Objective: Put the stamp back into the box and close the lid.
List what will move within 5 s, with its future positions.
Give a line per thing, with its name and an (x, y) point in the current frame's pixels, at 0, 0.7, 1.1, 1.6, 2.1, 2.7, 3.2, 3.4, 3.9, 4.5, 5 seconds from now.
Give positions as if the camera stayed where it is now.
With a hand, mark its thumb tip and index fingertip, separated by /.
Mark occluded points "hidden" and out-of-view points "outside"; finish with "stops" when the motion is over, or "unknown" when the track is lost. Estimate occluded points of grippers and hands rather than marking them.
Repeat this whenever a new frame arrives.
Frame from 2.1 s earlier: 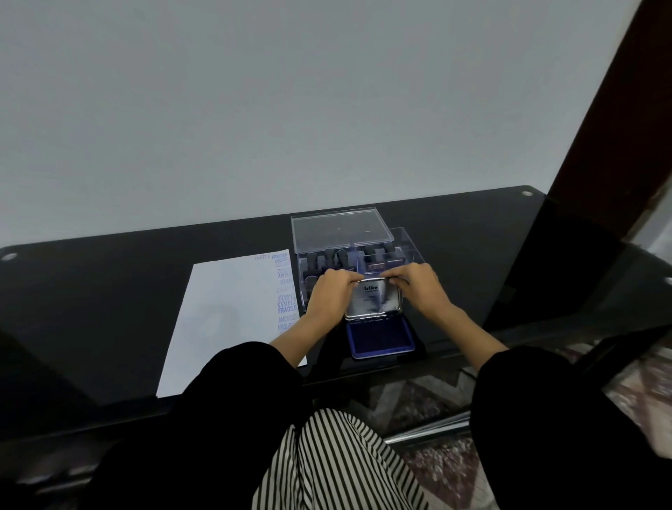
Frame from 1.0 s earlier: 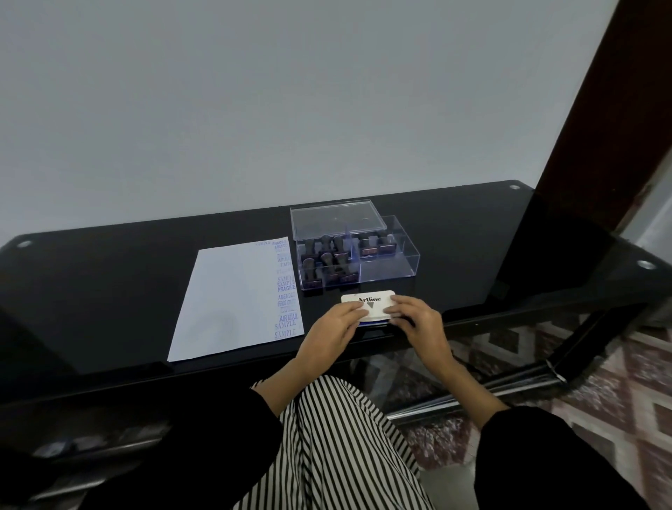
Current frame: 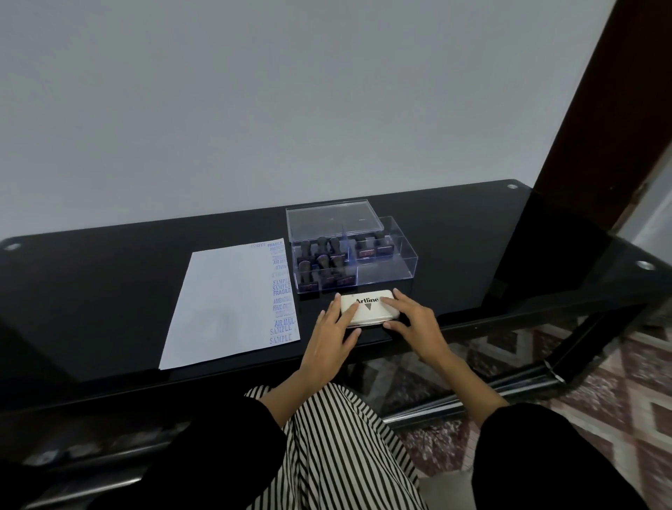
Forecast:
white Artline ink pad: (369, 308) (381, 266) (384, 236) (381, 244) (378, 252) (379, 259) stops
left hand: (357, 326)/(354, 297) (368, 277)/(372, 261) (371, 238)/(377, 226) (369, 244)/(372, 233) (370, 248)/(372, 242) (372, 266)/(373, 251) (372, 263)/(373, 255) (371, 259)/(371, 258) (339, 217)/(348, 218) (299, 216)/(290, 212) (291, 206)/(285, 202)
right hand: (387, 326)/(383, 297) (408, 277)/(400, 265) (409, 235)/(399, 229) (398, 245)/(388, 235) (394, 249)/(384, 244) (395, 267)/(384, 253) (396, 267)/(383, 256) (391, 261)/(383, 261) (370, 217)/(369, 220) (356, 213)/(364, 199) (359, 203)/(364, 193)

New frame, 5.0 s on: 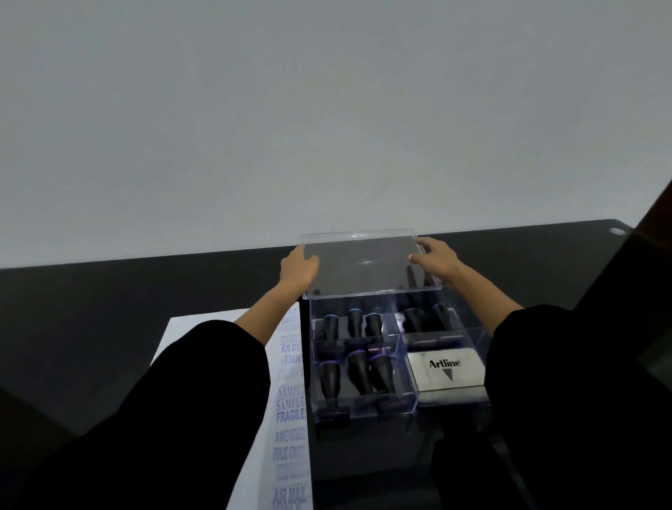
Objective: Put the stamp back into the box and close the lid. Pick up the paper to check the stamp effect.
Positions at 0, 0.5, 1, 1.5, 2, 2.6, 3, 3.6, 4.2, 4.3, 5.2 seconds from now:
white Artline ink pad: (447, 373) (447, 373) (447, 373) (447, 373) (447, 373) (447, 373) (426, 339) (393, 277) (386, 264) stops
clear plastic lid: (365, 263) (382, 259) (409, 331) (406, 340) (402, 338) (400, 330) (384, 304) (361, 249) (355, 238) stops
clear plastic box of stamps: (397, 358) (397, 358) (397, 358) (397, 358) (397, 358) (401, 359) (386, 330) (364, 270) (357, 257) stops
left hand: (313, 258)/(305, 248) (313, 254)/(306, 238) (323, 327)/(321, 310) (329, 337)/(317, 315) (335, 361)/(323, 326) (338, 357)/(313, 322) (327, 328)/(307, 302) (315, 265)/(296, 248) (313, 250)/(299, 241) (313, 249)/(299, 240) (268, 313)/(267, 296)
right hand: (411, 256)/(416, 239) (446, 249)/(448, 223) (490, 324)/(486, 292) (484, 341)/(484, 306) (495, 356)/(490, 318) (487, 348)/(492, 314) (462, 318)/(447, 292) (417, 255)/(410, 241) (407, 241)/(402, 229) (407, 242)/(402, 230) (323, 341)/(310, 317)

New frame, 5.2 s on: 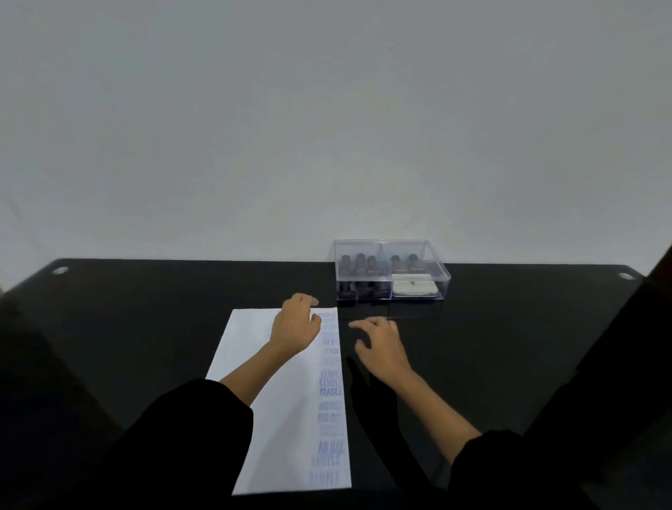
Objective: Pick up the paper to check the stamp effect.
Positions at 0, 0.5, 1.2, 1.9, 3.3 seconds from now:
white paper with blue stamp marks: (281, 389) (280, 380) (279, 367) (281, 283) (286, 304)
left hand: (316, 311)/(315, 298) (246, 385)/(215, 364) (220, 370)/(217, 361) (228, 324)/(222, 307) (240, 312)/(233, 304)
right hand: (359, 337)/(350, 317) (325, 406)/(327, 377) (310, 389)/(344, 366) (322, 334)/(327, 307) (327, 324)/(325, 312)

